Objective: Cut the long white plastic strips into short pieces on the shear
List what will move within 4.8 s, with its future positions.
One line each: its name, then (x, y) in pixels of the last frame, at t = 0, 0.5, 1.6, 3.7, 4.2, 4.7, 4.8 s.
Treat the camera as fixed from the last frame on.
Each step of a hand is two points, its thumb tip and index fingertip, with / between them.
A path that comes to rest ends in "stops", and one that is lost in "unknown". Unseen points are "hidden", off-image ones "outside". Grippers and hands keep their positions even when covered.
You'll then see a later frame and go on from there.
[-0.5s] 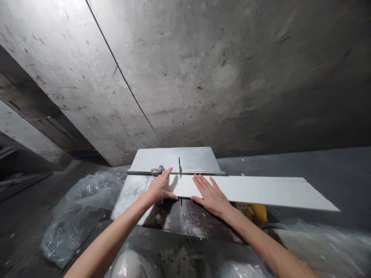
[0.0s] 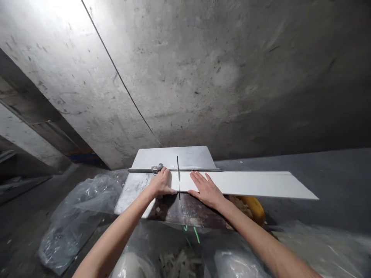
row of white plastic strips: (238, 183) (250, 204) (225, 178) hidden hidden hidden (205, 201)
sliding metal cutting table with fence: (173, 182) (173, 199) (173, 179) (173, 196) stops
bunch of short white plastic pieces: (173, 181) (176, 272) hidden hidden hidden hidden hidden
left hand: (176, 194)/(171, 173) outside/(181, 242) (175, 189)/(171, 169) unknown
right hand: (189, 190)/(189, 174) (185, 213)/(185, 192) (189, 186)/(189, 171) unknown

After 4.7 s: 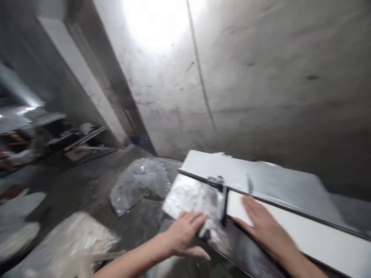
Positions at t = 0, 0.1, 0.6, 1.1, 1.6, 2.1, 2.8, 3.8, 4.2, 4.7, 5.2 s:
row of white plastic strips: hidden (322, 244) (319, 243) (307, 239) (312, 241) (324, 246) (304, 204) (340, 256) (289, 232) stops
sliding metal cutting table with fence: (243, 202) (243, 202) (243, 202) (243, 202) (243, 202) (250, 213) (246, 189) (246, 212) stops
left hand: (214, 265)/(208, 217) (220, 254)/(213, 210) (244, 229)/(238, 185) (246, 230)/(242, 192) (251, 234)/(245, 199) (251, 232)/(245, 198) (250, 202)/(244, 180) (244, 217)/(248, 205) (242, 258)/(237, 234) (245, 229)/(238, 185) (248, 231)/(240, 186)

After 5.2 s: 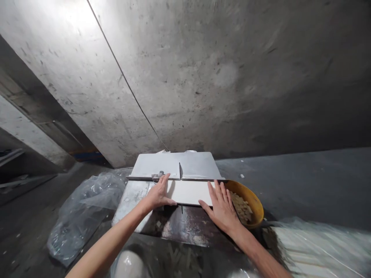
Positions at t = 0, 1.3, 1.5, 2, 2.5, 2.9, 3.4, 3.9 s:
row of white plastic strips: (194, 192) (200, 193) (183, 191) (183, 191) (185, 169) (190, 190) (175, 190) (174, 191)
sliding metal cutting table with fence: (176, 193) (176, 192) (176, 192) (176, 192) (175, 171) (176, 190) stops
left hand: (175, 206)/(169, 174) (168, 258)/(177, 219) (169, 263)/(170, 218) (175, 206)/(172, 174) (176, 180)/(172, 162) (174, 208)/(173, 183) (163, 268)/(166, 223) (176, 204)/(172, 174)
right hand: (201, 200)/(208, 183) (195, 205)/(195, 185) (179, 202)/(181, 184) (186, 203)/(185, 184) (185, 177)/(186, 165) (189, 201)/(188, 182) (169, 202)/(171, 184) (171, 214)/(177, 183)

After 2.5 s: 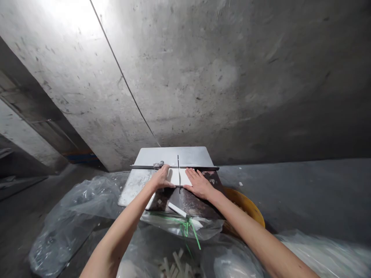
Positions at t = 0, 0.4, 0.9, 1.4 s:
row of white plastic strips: (183, 177) (189, 201) (172, 201) (172, 201)
sliding metal cutting table with fence: (173, 178) (174, 200) stops
left hand: (174, 188)/(171, 169) (172, 221)/(171, 192) outside/(162, 240) (173, 217)/(170, 183)
right hand: (184, 185)/(185, 172) (188, 213)/(187, 192) (166, 214)/(169, 193) (168, 228)/(175, 193)

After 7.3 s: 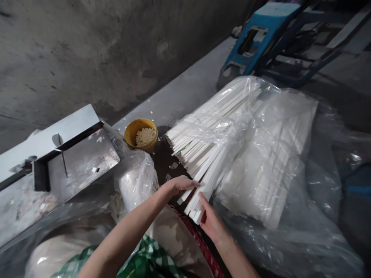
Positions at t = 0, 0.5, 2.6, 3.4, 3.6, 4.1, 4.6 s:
bundle of long white plastic strips: (210, 176) (211, 179) (90, 62) (121, 109) (129, 117) (129, 124) (122, 133)
left hand: (199, 186)/(194, 191) (201, 190)/(198, 193) outside/(9, 193) (76, 180)/(76, 166) (86, 165)/(74, 151) (93, 168)/(79, 160) (103, 170)/(89, 163)
right hand: (199, 193)/(191, 190) (201, 199)/(195, 197) (163, 142)/(166, 145) (103, 148)/(97, 136) (105, 142)/(111, 134) (107, 145)/(111, 138) (88, 148)/(98, 148)

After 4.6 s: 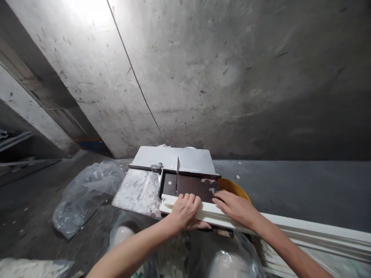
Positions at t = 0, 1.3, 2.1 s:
bundle of long white plastic strips: (267, 225) (256, 224) (278, 228)
left hand: (212, 232)/(196, 207) (214, 232)/(196, 207) (215, 231)/(204, 190)

